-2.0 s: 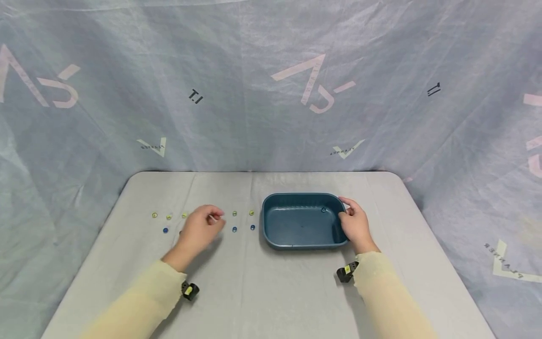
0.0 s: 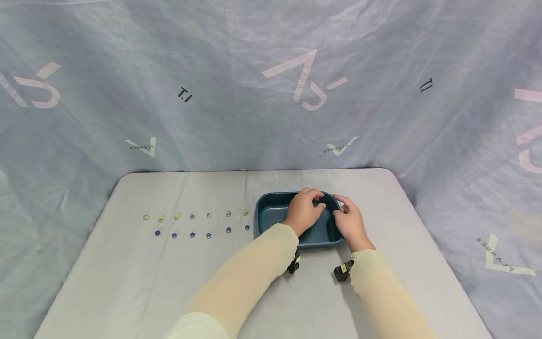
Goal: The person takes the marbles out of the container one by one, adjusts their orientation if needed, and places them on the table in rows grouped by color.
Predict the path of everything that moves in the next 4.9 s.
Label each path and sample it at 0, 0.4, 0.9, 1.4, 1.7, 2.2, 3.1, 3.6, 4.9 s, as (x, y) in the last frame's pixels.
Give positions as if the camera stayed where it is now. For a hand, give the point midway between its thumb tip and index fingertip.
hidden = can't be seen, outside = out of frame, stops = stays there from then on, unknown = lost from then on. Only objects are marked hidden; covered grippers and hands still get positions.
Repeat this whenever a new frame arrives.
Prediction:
blue glass marble: (318, 208) (318, 208) (318, 208) (318, 210) (318, 209) (320, 208) (323, 207) (322, 221) (201, 240)
left hand: (326, 200) (325, 207) (325, 209) (324, 212) (323, 211) (317, 214) (328, 209) (324, 222) (202, 242)

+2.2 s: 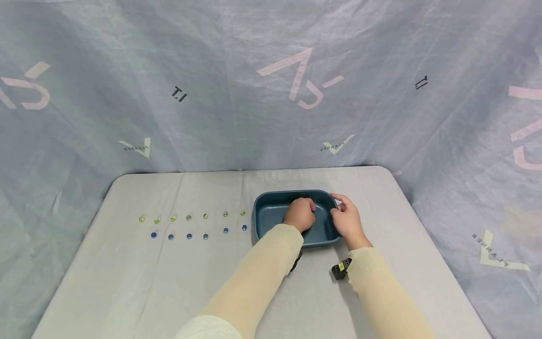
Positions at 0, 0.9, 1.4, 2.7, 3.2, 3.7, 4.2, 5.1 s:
blue glass marble: (317, 207) (321, 206) (319, 220) (197, 241) (142, 229) (129, 228) (137, 228) (139, 233)
left hand: (314, 213) (325, 208) (321, 221) (198, 243) (142, 230) (131, 228) (137, 229) (138, 233)

